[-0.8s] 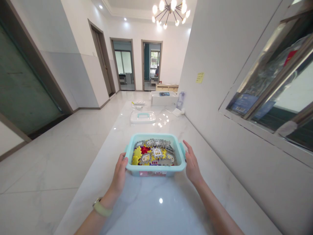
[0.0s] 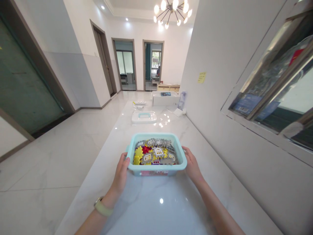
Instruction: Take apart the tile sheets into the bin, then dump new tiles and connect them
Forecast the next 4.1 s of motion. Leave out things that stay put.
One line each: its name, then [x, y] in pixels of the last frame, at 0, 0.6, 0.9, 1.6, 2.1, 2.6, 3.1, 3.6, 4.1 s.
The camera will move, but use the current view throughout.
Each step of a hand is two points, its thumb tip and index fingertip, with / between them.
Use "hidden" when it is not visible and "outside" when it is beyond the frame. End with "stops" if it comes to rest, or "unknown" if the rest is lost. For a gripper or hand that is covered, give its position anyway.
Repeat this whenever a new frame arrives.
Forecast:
left hand: [130, 157]/[132, 155] [130, 157]/[132, 154] [130, 157]/[132, 155] [130, 157]/[132, 154] [130, 157]/[132, 154] [131, 158]/[130, 151] [131, 158]/[126, 149] [132, 156]/[128, 146] [133, 159]/[132, 147]
right hand: [183, 154]/[179, 148] [183, 156]/[177, 151] [183, 156]/[177, 152] [182, 154]/[177, 149] [182, 150]/[181, 145] [184, 150]/[179, 149] [184, 150]/[187, 145] [184, 150]/[184, 146] [186, 148]/[178, 149]

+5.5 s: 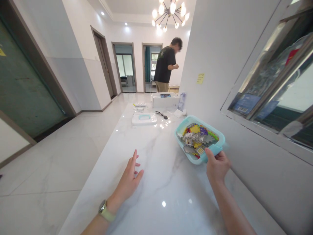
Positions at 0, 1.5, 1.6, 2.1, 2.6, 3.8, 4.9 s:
light turquoise plastic bin: [200, 140] [188, 139] [186, 140] [177, 140] [173, 142] [196, 124] [199, 131]
heap of colorful interlocking tiles: [197, 140] [167, 152] [165, 153] [158, 159] [163, 153] stops
left hand: [141, 169]/[135, 151] [146, 180]/[148, 161] [146, 180]/[148, 160] [147, 184]/[149, 162] [154, 186]/[150, 162] [156, 189]/[159, 169] [154, 185]/[159, 170]
right hand: [206, 148]/[208, 153] [181, 159]/[189, 167] [179, 159]/[187, 168] [176, 164]/[178, 170] [174, 164]/[173, 170] [193, 153]/[198, 152] unknown

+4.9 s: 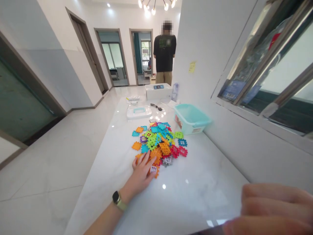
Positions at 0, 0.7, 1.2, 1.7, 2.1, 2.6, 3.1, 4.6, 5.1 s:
heap of colorful interlocking tiles: [159, 143] [159, 143] [160, 143] [160, 135] stops
orange tile with white window: [154, 170] [154, 170] [155, 171] [152, 148] [147, 161] [145, 161] [150, 161] [149, 165] [148, 168]
plain orange tile: hidden hidden hidden hidden [150, 153] [150, 153] [156, 154] [159, 156] [160, 157]
left hand: [153, 171]/[156, 158] [154, 170]/[156, 159] [157, 174]/[155, 154] [155, 150]/[153, 140] [148, 160]/[151, 153] [147, 155]/[149, 155] [152, 154]/[149, 150] [146, 168]/[153, 164] [150, 172]/[152, 168]

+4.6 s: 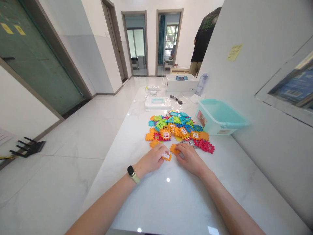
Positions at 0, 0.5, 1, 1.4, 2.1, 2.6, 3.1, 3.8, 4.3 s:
orange tile with white window: [166, 156] [164, 159] [161, 156] [162, 156] [162, 157] [160, 165] [160, 165] [156, 157] [156, 158]
plain orange tile: [175, 149] [176, 151] [172, 156] [172, 157] [172, 158] [171, 166] [171, 166] [165, 157] [165, 158]
plain orange tile: [155, 144] [155, 144] [155, 144] [155, 144] [155, 144] [156, 145] [171, 154] [179, 153] [176, 158]
left hand: [161, 158]/[169, 156] [165, 163]/[167, 160] [165, 162]/[165, 158] [165, 163]/[166, 158] [166, 164]/[165, 157] [157, 148]/[159, 144] [169, 152]/[167, 156] [164, 164]/[165, 154] [163, 165]/[164, 158]
right hand: [179, 155]/[174, 152] [182, 157]/[175, 151] [179, 162]/[170, 153] [174, 162]/[170, 152] [172, 163]/[168, 157] [176, 158]/[171, 157] [170, 154]/[168, 147] [178, 150]/[177, 145] [178, 162]/[171, 154]

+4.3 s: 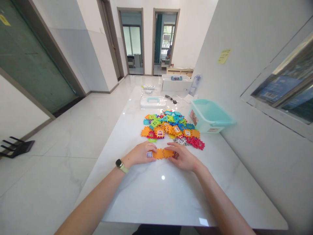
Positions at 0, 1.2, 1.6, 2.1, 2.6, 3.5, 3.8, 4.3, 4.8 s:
orange tile with white window: [150, 155] [151, 156] [152, 171] [153, 174] [150, 174] [150, 174] [149, 170] stops
plain orange tile: [158, 154] [157, 156] [156, 161] [154, 164] [148, 163] [149, 163] [150, 160] stops
plain orange tile: [168, 153] [163, 154] [159, 152] [156, 154] [150, 153] [151, 153] stops
orange tile with white window: [160, 133] [160, 133] [160, 133] [161, 136] [159, 150] [158, 152] [158, 149] stops
left hand: [156, 161]/[158, 154] [157, 161]/[162, 153] [157, 160]/[159, 155] [158, 161]/[157, 153] [151, 160]/[150, 148] [153, 159]/[154, 153] [155, 158]/[156, 149] [154, 155]/[157, 146] [154, 155]/[157, 147]
right hand: [171, 158]/[164, 150] [165, 157]/[159, 148] [170, 146]/[165, 143] [163, 138]/[158, 133] [161, 156]/[157, 148] [157, 156]/[154, 143] [174, 136]/[174, 129] [177, 136]/[176, 136] [177, 137]/[176, 134]

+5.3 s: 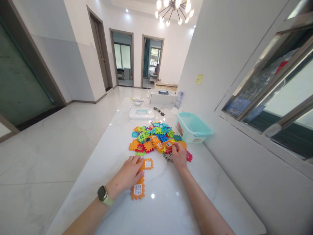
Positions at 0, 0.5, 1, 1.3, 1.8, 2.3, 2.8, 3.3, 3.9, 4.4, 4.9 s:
orange tile with white window: [169, 145] [147, 157] [154, 160] [155, 166] [148, 173] [147, 172] [148, 174] [148, 174] [148, 174] [148, 174] [146, 171]
orange tile with white window: [174, 146] [174, 146] [174, 146] [174, 146] [174, 146] [174, 146] [175, 147] [173, 147] [148, 162] [155, 159] [158, 164]
left hand: [143, 171]/[146, 161] [144, 155]/[145, 151] [146, 175]/[149, 158] [142, 182]/[146, 163] [144, 184]/[147, 164] [145, 183]/[146, 166] [145, 178]/[147, 163] [146, 177]/[149, 165] [146, 158]/[144, 154] [148, 163]/[149, 158] [147, 190]/[149, 168]
right hand: [174, 145]/[171, 144] [153, 161]/[149, 160] [153, 166]/[151, 154] [154, 173]/[150, 163] [148, 180]/[142, 173] [146, 180]/[143, 178] [171, 149]/[170, 144] [171, 150]/[173, 142] [149, 170]/[147, 157] [155, 161]/[154, 157] [155, 163]/[155, 158]

